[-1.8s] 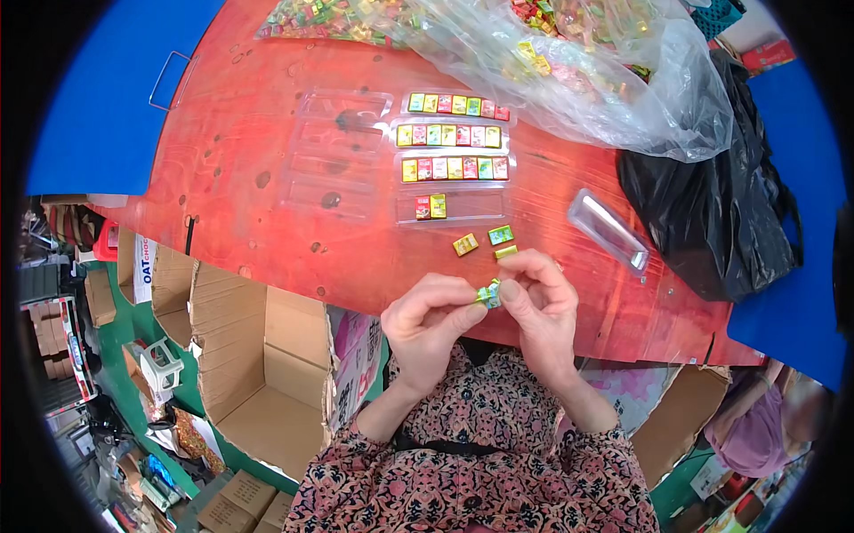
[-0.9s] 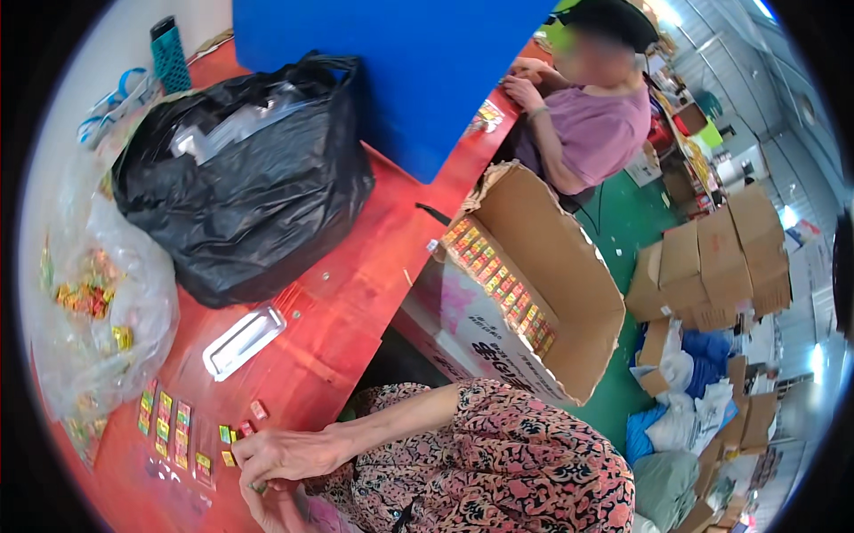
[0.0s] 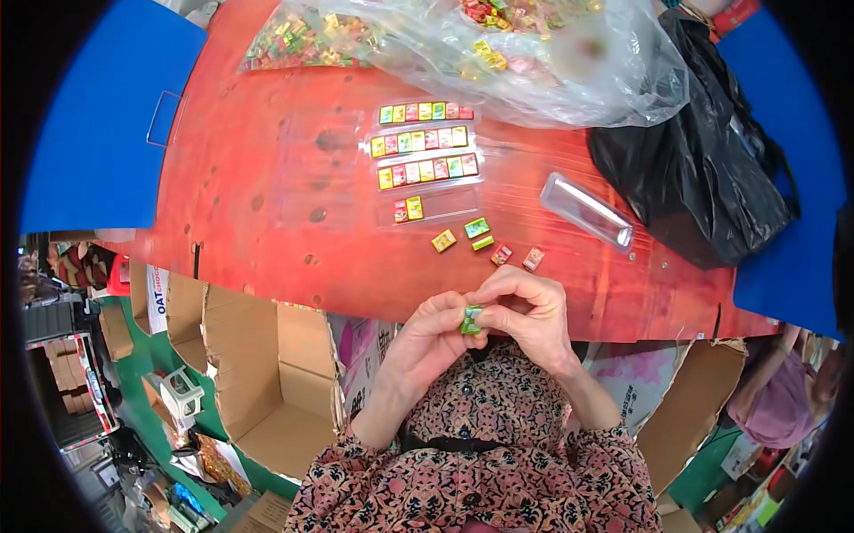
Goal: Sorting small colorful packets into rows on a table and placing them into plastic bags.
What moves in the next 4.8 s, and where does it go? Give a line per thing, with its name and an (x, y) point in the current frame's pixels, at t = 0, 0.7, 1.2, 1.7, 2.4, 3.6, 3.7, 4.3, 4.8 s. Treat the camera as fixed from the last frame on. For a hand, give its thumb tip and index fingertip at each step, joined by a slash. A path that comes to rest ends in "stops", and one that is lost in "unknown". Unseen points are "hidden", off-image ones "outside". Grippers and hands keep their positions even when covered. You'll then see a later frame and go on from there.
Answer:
green candy packet: (471, 321) (470, 309) (530, 221) (514, 222) (514, 222) (514, 222) (514, 222) (514, 222) hidden
red candy packet: (502, 255) (502, 255) (502, 255) (498, 258) (434, 205) stops
yellow candy packet: (482, 243) (482, 243) (482, 243) (482, 243) (482, 243) (482, 243) (482, 243) (477, 204) (461, 194)
left hand: (455, 306)/(462, 311) (452, 296)/(468, 296) (407, 258)/(402, 242) (429, 267)/(421, 245) (444, 254)/(419, 214) (434, 250)/(409, 217) (435, 250)/(410, 217) (432, 249)/(414, 218) (438, 252)/(416, 220)
right hand: (477, 313)/(474, 302) (477, 300)/(476, 295) (538, 217)/(538, 207) (502, 272)/(509, 250) (450, 214)/(439, 192) (537, 225)/(536, 213) (534, 229)/(534, 216) (483, 215)/(488, 201) (467, 203)/(478, 199)

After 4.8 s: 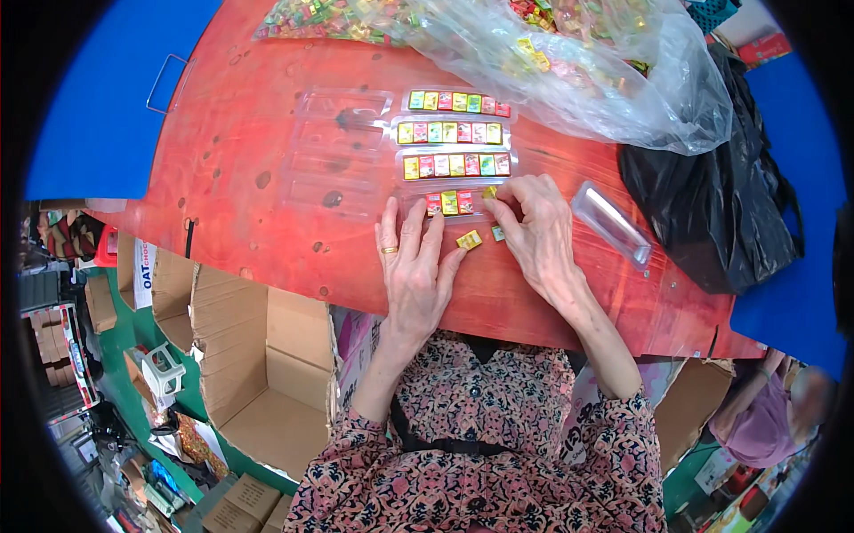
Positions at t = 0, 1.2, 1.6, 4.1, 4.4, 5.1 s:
green candy packet: (498, 233) (498, 233) (498, 233) (505, 206) (504, 198) (498, 200)
right hand: (494, 203)/(506, 200) (547, 245)/(548, 219) (539, 243)/(540, 218) (525, 220)/(514, 200) (525, 220)/(517, 205) (556, 67)/(548, 54)

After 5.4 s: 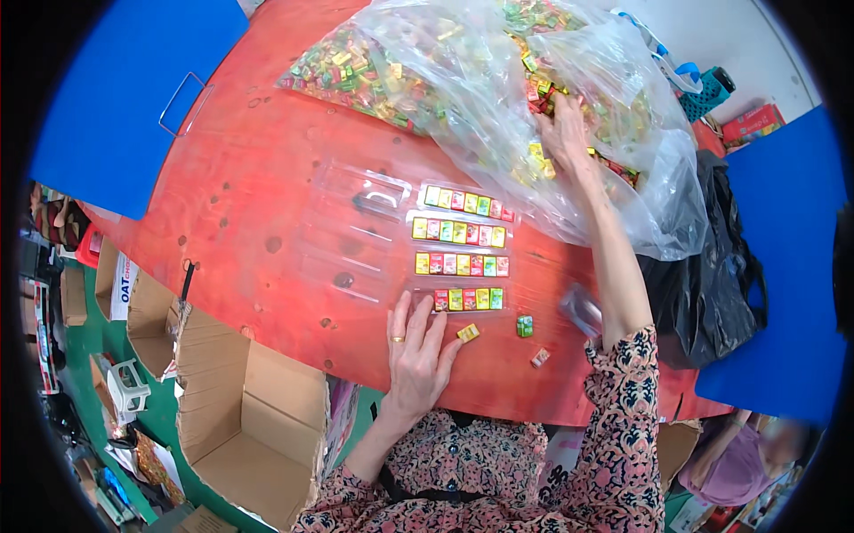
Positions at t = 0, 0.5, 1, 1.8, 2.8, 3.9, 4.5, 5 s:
handful of candy packets: hidden hidden (556, 98) (530, 260) (500, 347) hidden hidden hidden
yellow candy packet: hidden hidden hidden hidden (487, 347) (492, 348) (425, 294) (424, 300)
left hand: (455, 342)/(441, 315) (451, 345)/(438, 322) (450, 343)/(438, 320) (426, 345)/(418, 327) (465, 368)/(458, 344) (457, 362)/(451, 342) (447, 358)/(434, 338) (446, 356)/(428, 333)
right hand: (533, 111)/(549, 97) (522, 107)/(537, 97) (539, 108)/(544, 106) (509, 257)/(513, 256) (517, 349)/(518, 333) (500, 358)/(499, 340) (435, 303)/(439, 284) (441, 302)/(439, 289)

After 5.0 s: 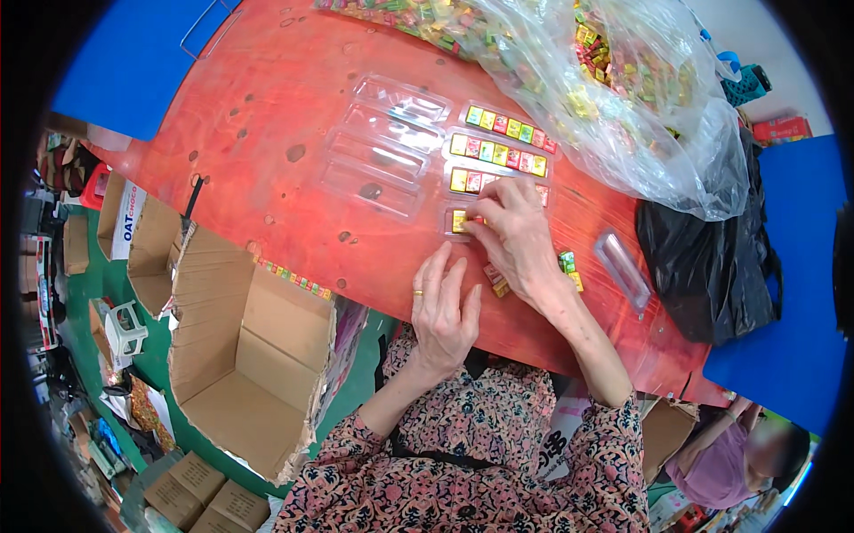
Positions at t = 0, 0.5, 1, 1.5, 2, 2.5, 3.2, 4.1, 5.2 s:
green candy packet: (523, 262) (523, 262) (523, 262) (523, 262) (523, 262) (523, 262) hidden (452, 210) (449, 205)
left hand: (473, 288)/(459, 259) (468, 253)/(455, 225) (471, 252)/(463, 229) (465, 249)/(459, 227) (461, 248)/(457, 225) (464, 249)/(461, 228) (513, 268)/(520, 256) (443, 214)/(438, 207) (493, 290)/(506, 231)
right hand: (475, 227)/(477, 213) (544, 235)/(545, 227) (545, 235)/(547, 227) (803, 370)/(736, 461) (802, 442)/(711, 498) (805, 419)/(714, 508) unknown

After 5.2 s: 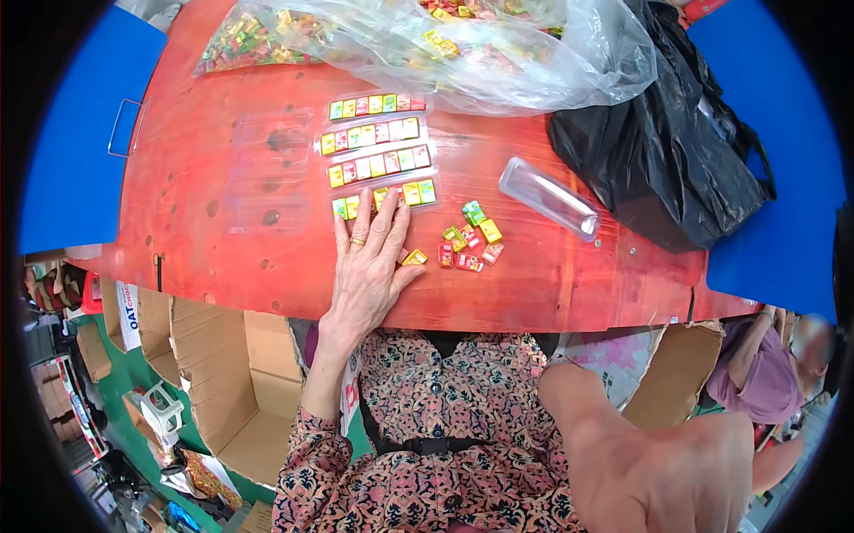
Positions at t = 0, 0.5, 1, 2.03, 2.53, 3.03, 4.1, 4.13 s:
red candy packet: (446, 255) (446, 255) (446, 255) (446, 255) (440, 251) (438, 230) (299, 122) (299, 124)
clear plastic tray: (274, 171) (274, 171) (274, 171) (274, 171) (274, 171) (274, 171) (301, 170) (301, 170)
left hand: (419, 265)/(406, 204) (414, 265)/(400, 201) (418, 280)/(394, 230) (418, 254)/(409, 227) (420, 265)/(391, 223) (427, 265)/(410, 239) (250, 126)/(246, 121) (251, 125)/(247, 122)

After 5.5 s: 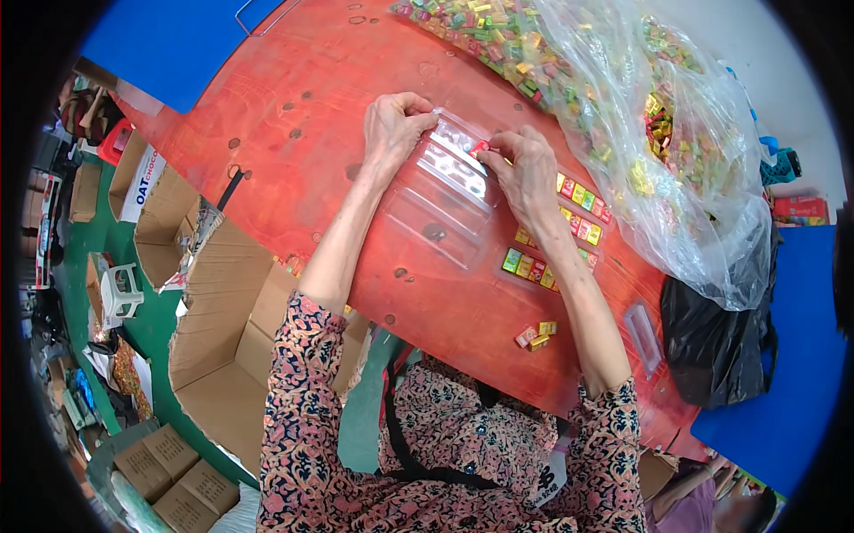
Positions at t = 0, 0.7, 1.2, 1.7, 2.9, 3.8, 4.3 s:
right hand: (484, 152)/(494, 144) (478, 153)/(476, 142) (502, 168)/(507, 160) (500, 165)/(510, 162) (501, 160)/(501, 145) (498, 147)/(502, 141) (491, 150)/(491, 141)

